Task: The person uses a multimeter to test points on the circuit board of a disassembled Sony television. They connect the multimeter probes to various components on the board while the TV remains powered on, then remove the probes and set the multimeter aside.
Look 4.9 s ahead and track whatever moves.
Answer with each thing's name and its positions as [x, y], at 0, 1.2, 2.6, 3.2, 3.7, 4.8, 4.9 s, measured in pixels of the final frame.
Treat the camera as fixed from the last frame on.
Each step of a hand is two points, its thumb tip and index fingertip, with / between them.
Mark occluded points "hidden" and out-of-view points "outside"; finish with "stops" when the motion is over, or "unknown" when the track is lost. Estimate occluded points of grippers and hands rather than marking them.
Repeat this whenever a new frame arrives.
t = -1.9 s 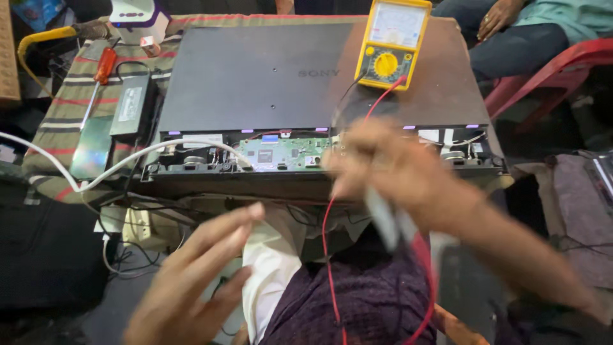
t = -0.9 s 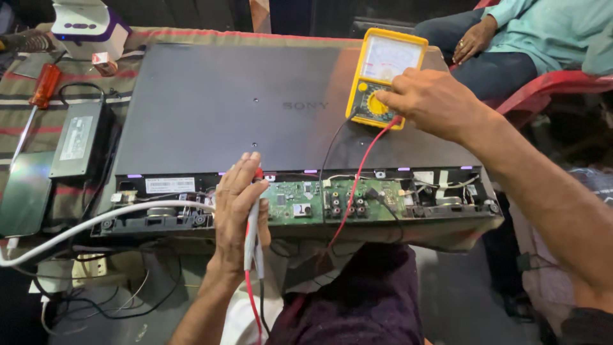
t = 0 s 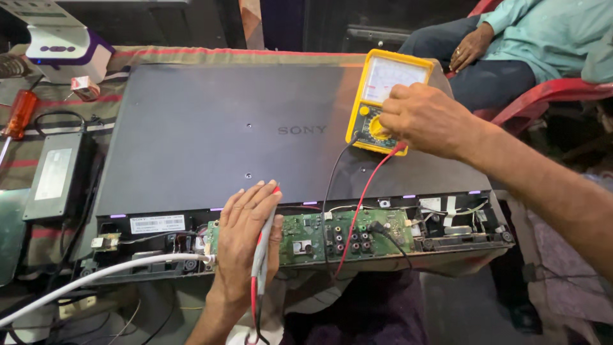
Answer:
yellow analog multimeter: [389, 101] [421, 92] stops
grey test probe with red tip and lead: [262, 235] [264, 217] hidden [440, 257] [432, 245] [424, 244] [422, 244]
grey test probe with black lead: [262, 268] [249, 242] outside [263, 294] [279, 261] [274, 253] [275, 253]
left hand: [277, 218]/[276, 192] [284, 217]/[284, 185] outside [289, 264]/[273, 239] [293, 231]/[282, 215] stops
right hand: [394, 137]/[395, 128] [352, 195]/[354, 174] unknown

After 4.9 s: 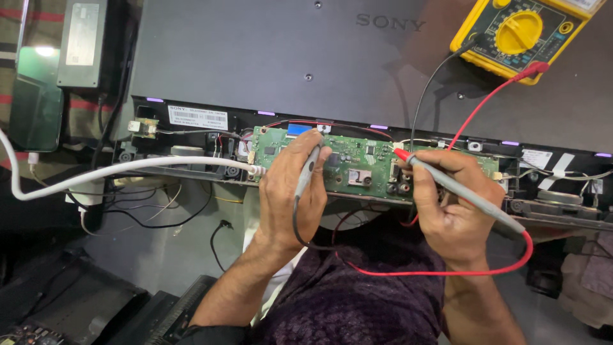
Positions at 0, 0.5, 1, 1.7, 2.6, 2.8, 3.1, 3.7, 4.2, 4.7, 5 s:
yellow analog multimeter: [528, 16] [528, 16] [528, 16] [528, 16] [528, 16] [528, 16] [528, 16] [528, 16] outside outside outside
grey test probe with red tip and lead: [460, 190] [428, 171] [420, 170] [417, 169] [392, 165] [392, 165] [396, 164] [483, 160] [512, 51] [506, 52] [522, 51]
right hand: [417, 165]/[420, 155] [392, 159]/[393, 148] [384, 160]/[384, 148] [381, 158]/[382, 146] [364, 159]/[367, 150] [365, 158]/[367, 149] [368, 157]/[369, 147] [452, 127]/[447, 100] [489, 45]/[511, 40] [494, 40]/[509, 40] [506, 38]/[525, 22]

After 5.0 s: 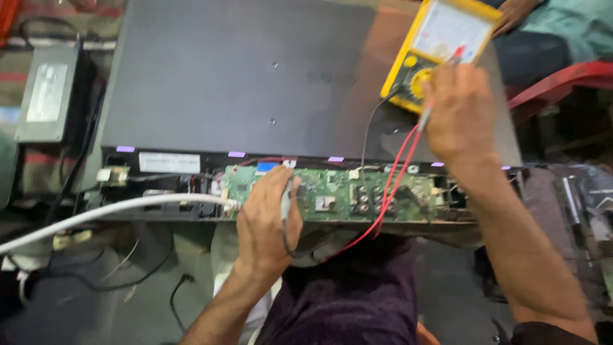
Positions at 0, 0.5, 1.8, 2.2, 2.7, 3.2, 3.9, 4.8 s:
grey test probe with red tip and lead: [437, 94] [377, 194] [373, 197] [363, 197] [361, 194] [378, 198] stops
grey test probe with black lead: [286, 201] [291, 204] [293, 207] [283, 204] [283, 198] [293, 207] stops
right hand: [424, 85]/[434, 74] [350, 187]/[350, 168] [344, 189]/[343, 178] [337, 189]/[339, 179] [336, 187]/[337, 177] [347, 188]/[345, 177] stops

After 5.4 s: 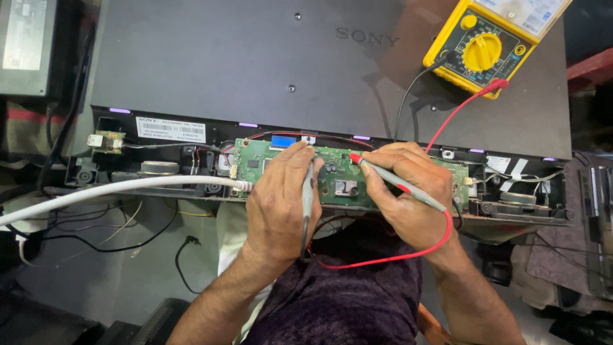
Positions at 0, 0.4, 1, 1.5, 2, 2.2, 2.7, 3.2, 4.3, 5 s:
grey test probe with red tip and lead: [398, 182] [389, 180] [385, 175] [386, 175] [385, 174] [386, 174] [399, 183] [410, 187] hidden [409, 187]
grey test probe with black lead: [308, 190] [297, 189] [297, 179] [297, 179] [297, 179] [297, 179] [307, 191] [308, 195] stops

